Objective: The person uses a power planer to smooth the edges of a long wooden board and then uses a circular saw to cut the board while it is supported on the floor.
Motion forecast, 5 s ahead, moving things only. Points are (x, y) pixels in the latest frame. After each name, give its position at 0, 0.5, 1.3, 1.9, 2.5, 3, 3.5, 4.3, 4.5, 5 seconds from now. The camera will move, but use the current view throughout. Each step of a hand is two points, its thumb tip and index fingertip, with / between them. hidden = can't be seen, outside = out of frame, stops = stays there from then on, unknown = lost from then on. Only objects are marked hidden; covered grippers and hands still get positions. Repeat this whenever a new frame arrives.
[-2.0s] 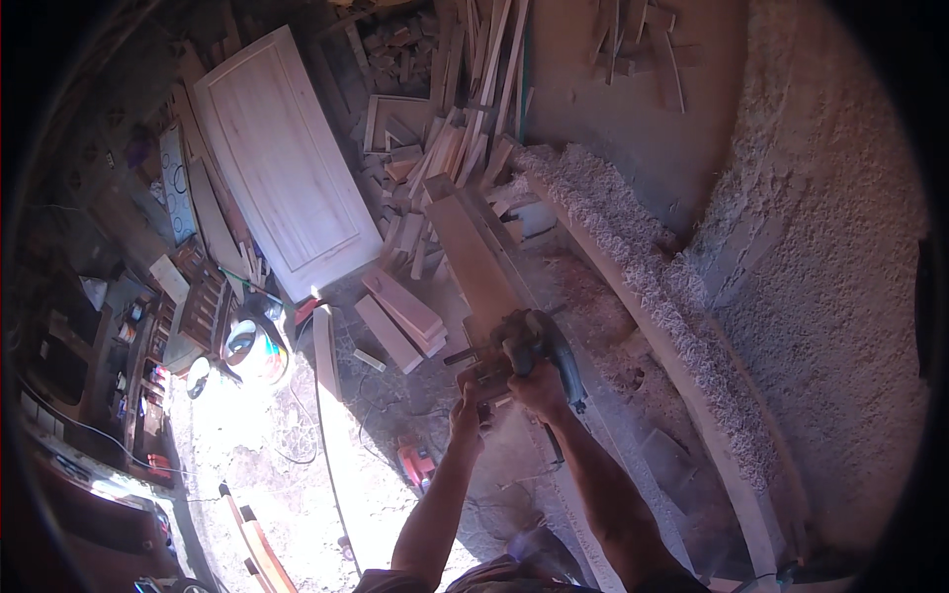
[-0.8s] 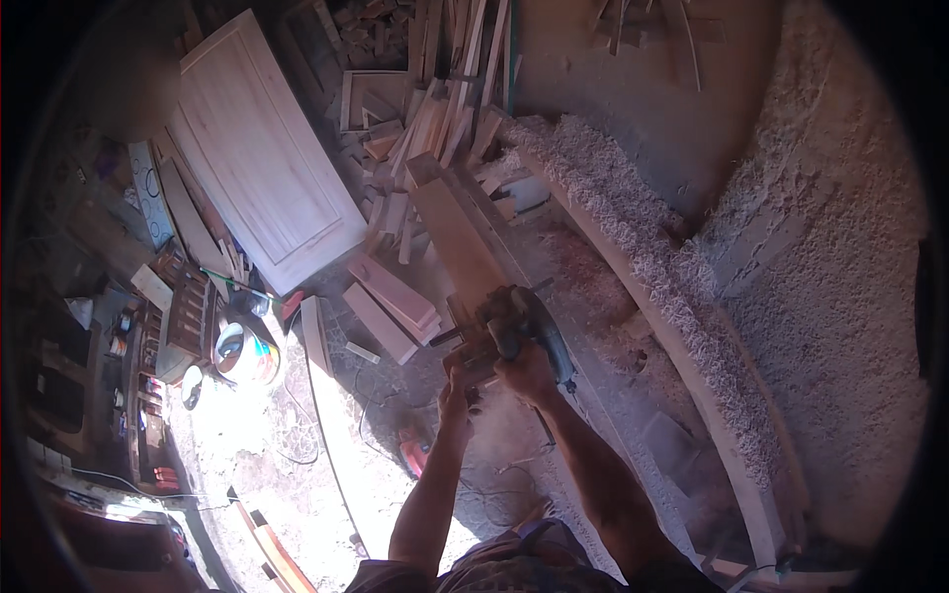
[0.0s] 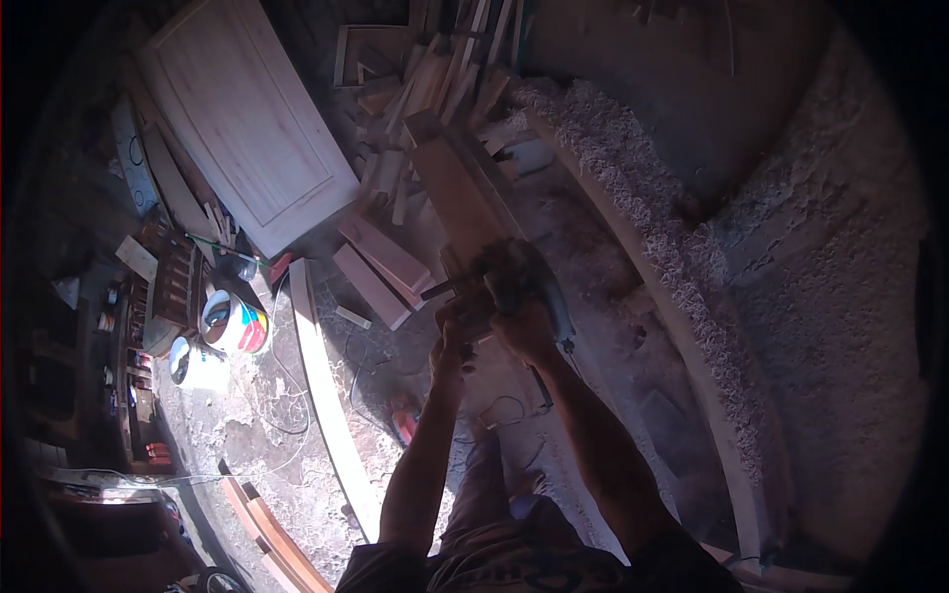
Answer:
circular saw: (504, 296) (497, 279) (486, 258) (478, 242) (471, 230) (467, 222) (463, 212) (456, 201) (454, 198) (451, 192)
left hand: (447, 321)/(466, 332) (443, 308)/(461, 321) (436, 286)/(454, 302) (430, 271)/(447, 288) (423, 257)/(439, 272) (420, 250)/(435, 265) (419, 243)/(433, 259) (413, 227)/(428, 244) (412, 225)/(427, 242) (410, 217)/(423, 234)
right hand: (498, 315)/(501, 294) (494, 301)/(496, 284) (481, 280)/(486, 263) (476, 259)/(479, 253) (465, 246)/(471, 238) (461, 239)/(465, 228) (460, 230)/(461, 218) (451, 220)/(458, 209) (450, 217)/(457, 206) (448, 212)/(454, 203)

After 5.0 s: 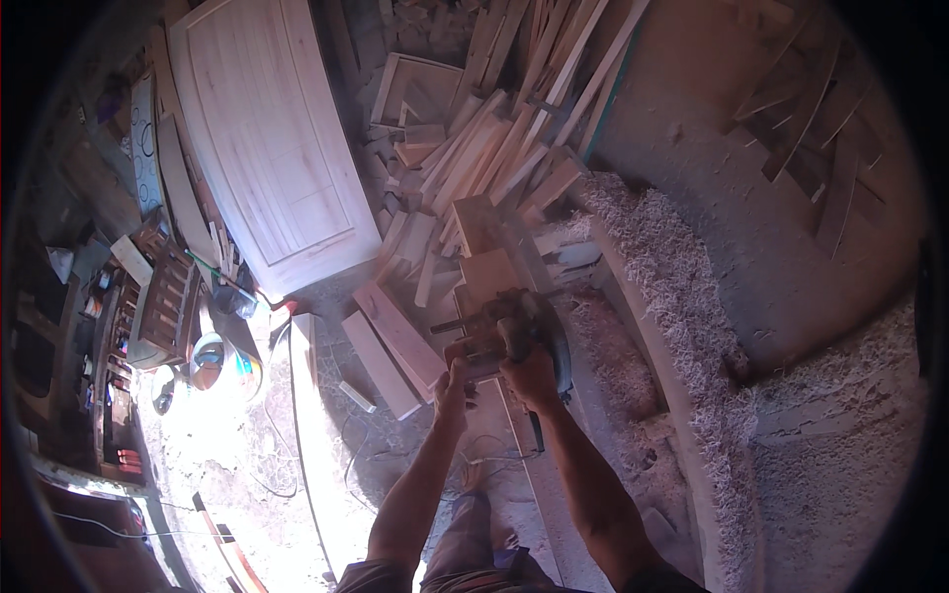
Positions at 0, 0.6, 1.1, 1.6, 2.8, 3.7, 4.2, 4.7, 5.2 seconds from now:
circular saw: (510, 335) (508, 323) (502, 315) (499, 304) (493, 283) (484, 266) (484, 256) stops
left hand: (457, 360)/(467, 374) (454, 348)/(464, 362) (451, 339)/(462, 354) (448, 327)/(458, 344) (442, 305)/(452, 321) (437, 288)/(447, 303) (434, 276)/(445, 291) (433, 275)/(443, 286) (434, 279)/(439, 274)
right hand: (505, 364)/(511, 348) (500, 350)/(508, 334) (497, 340)/(504, 326) (493, 328)/(500, 315) (489, 304)/(493, 301) (478, 289)/(484, 285) (476, 272)/(479, 271) (472, 268)/(477, 263) (475, 277)/(484, 268)

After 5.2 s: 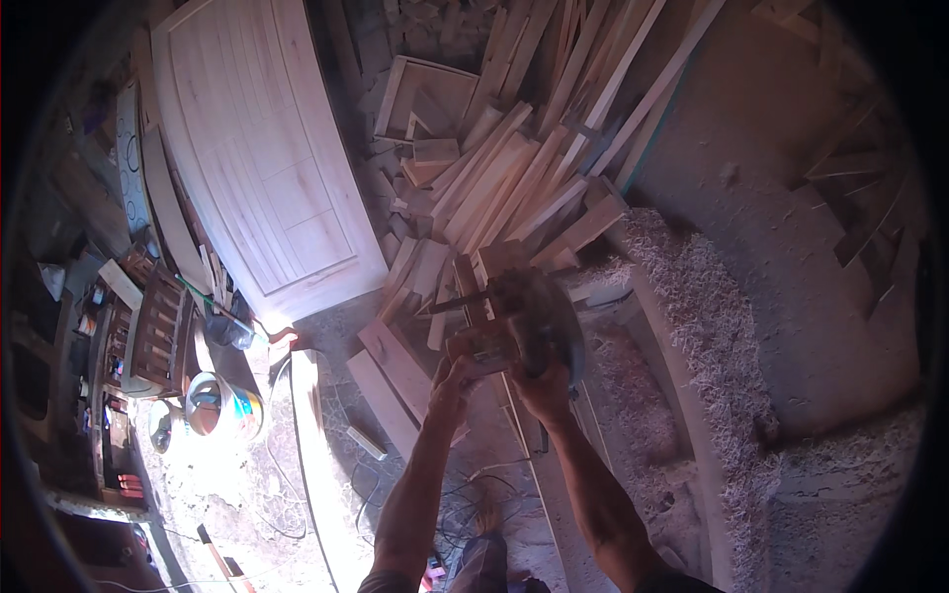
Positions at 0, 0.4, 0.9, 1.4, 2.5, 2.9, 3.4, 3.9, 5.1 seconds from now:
circular saw: (520, 323) (532, 364) outside outside outside outside outside outside outside
long thin wood strip: hidden hidden (622, 550) hidden hidden hidden hidden hidden outside
left hand: (460, 359)/(463, 347) (462, 447)/(458, 400) outside outside outside outside outside outside outside
right hand: (513, 366)/(523, 352) (526, 454)/(542, 420) outside outside outside outside outside outside outside

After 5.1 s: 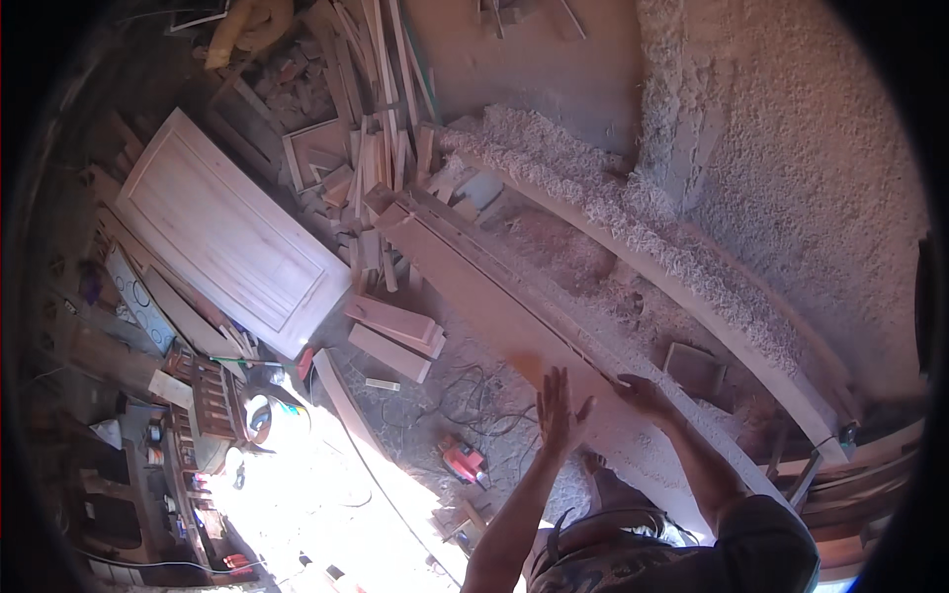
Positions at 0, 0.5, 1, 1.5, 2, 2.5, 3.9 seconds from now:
wide wooden board: (522, 338) (547, 365) (583, 392) (617, 425) (604, 415) (605, 419) (600, 424)
long thin wood strip: (571, 344) (615, 299) (911, 313) hidden hidden (889, 458) (889, 458)
left hand: (590, 403)/(558, 372) (610, 401)/(573, 361) (599, 382)/(566, 344) (664, 436)/(652, 406) (657, 433)/(649, 412) (655, 440)/(650, 415) (619, 476)/(622, 461)
right hand: (620, 385)/(623, 376) (685, 369)/(693, 366) (875, 458)/(877, 466) unknown

